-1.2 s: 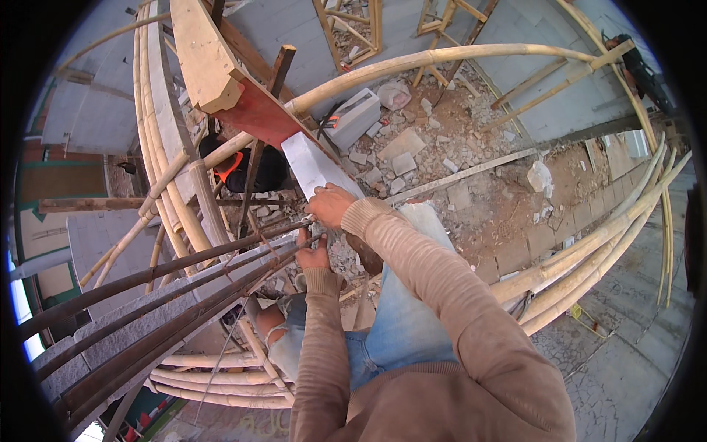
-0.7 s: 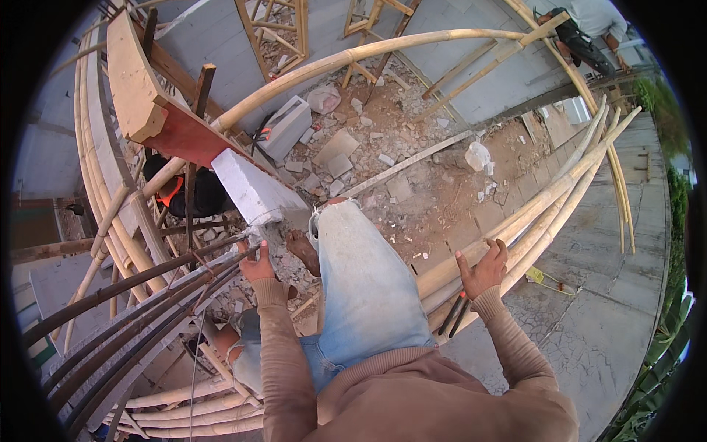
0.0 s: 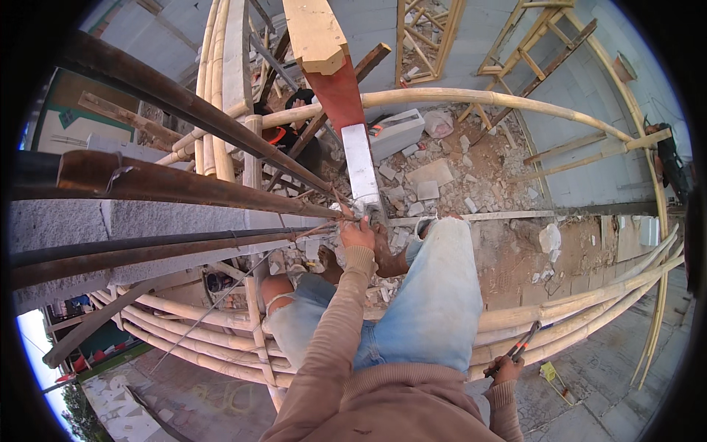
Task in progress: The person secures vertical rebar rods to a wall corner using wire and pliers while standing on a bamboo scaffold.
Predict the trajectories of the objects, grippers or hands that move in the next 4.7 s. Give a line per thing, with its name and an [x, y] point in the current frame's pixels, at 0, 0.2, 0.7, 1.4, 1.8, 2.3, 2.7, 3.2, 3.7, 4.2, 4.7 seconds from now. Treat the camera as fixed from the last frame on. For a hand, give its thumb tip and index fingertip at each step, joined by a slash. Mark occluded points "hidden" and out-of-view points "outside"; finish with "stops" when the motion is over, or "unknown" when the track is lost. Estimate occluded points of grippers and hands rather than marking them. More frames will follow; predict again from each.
pliers with black and orange handles: [517, 349] [536, 293] [402, 176] [385, 182] [387, 182] [397, 189] [392, 183] [394, 188] [388, 183] [386, 191] [385, 198]
left hand: [366, 218]/[346, 207] [367, 217]/[348, 209] [367, 219]/[341, 206] [363, 222]/[344, 208] [365, 223]/[343, 208] [368, 224]/[342, 207] [369, 227]/[343, 209] stops
right hand: [502, 356]/[510, 353] [523, 316]/[523, 305] [437, 180]/[428, 156] [403, 181]/[400, 167] [407, 184]/[407, 180] [414, 214]/[418, 202] [409, 195]/[401, 176] [404, 215]/[406, 205] [398, 189]/[390, 172] [394, 209]/[395, 202] [385, 219]/[389, 215]

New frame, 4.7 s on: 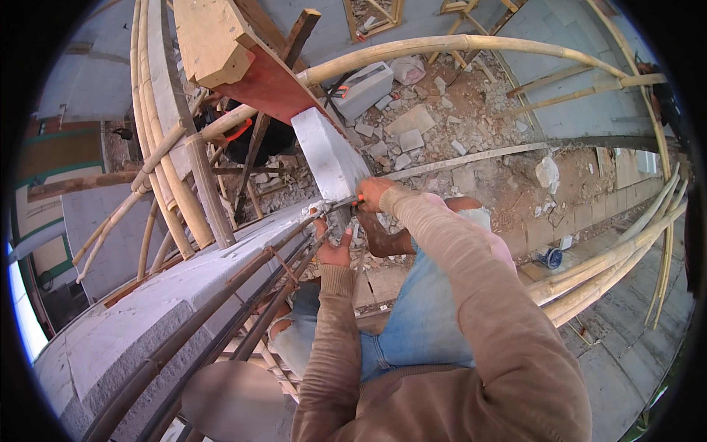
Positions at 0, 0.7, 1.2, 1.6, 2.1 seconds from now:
pliers with black and orange handles: [353, 200] [355, 195] [365, 187] [369, 184] [531, 192]
left hand: [350, 230]/[314, 213] [348, 225]/[316, 209] [373, 229]/[352, 219] [359, 191]/[358, 179] [362, 284]/[359, 275]
right hand: [364, 207]/[367, 200] [385, 204]/[375, 180] [387, 185]/[384, 172] [380, 185]/[382, 175] [524, 210]/[535, 210]

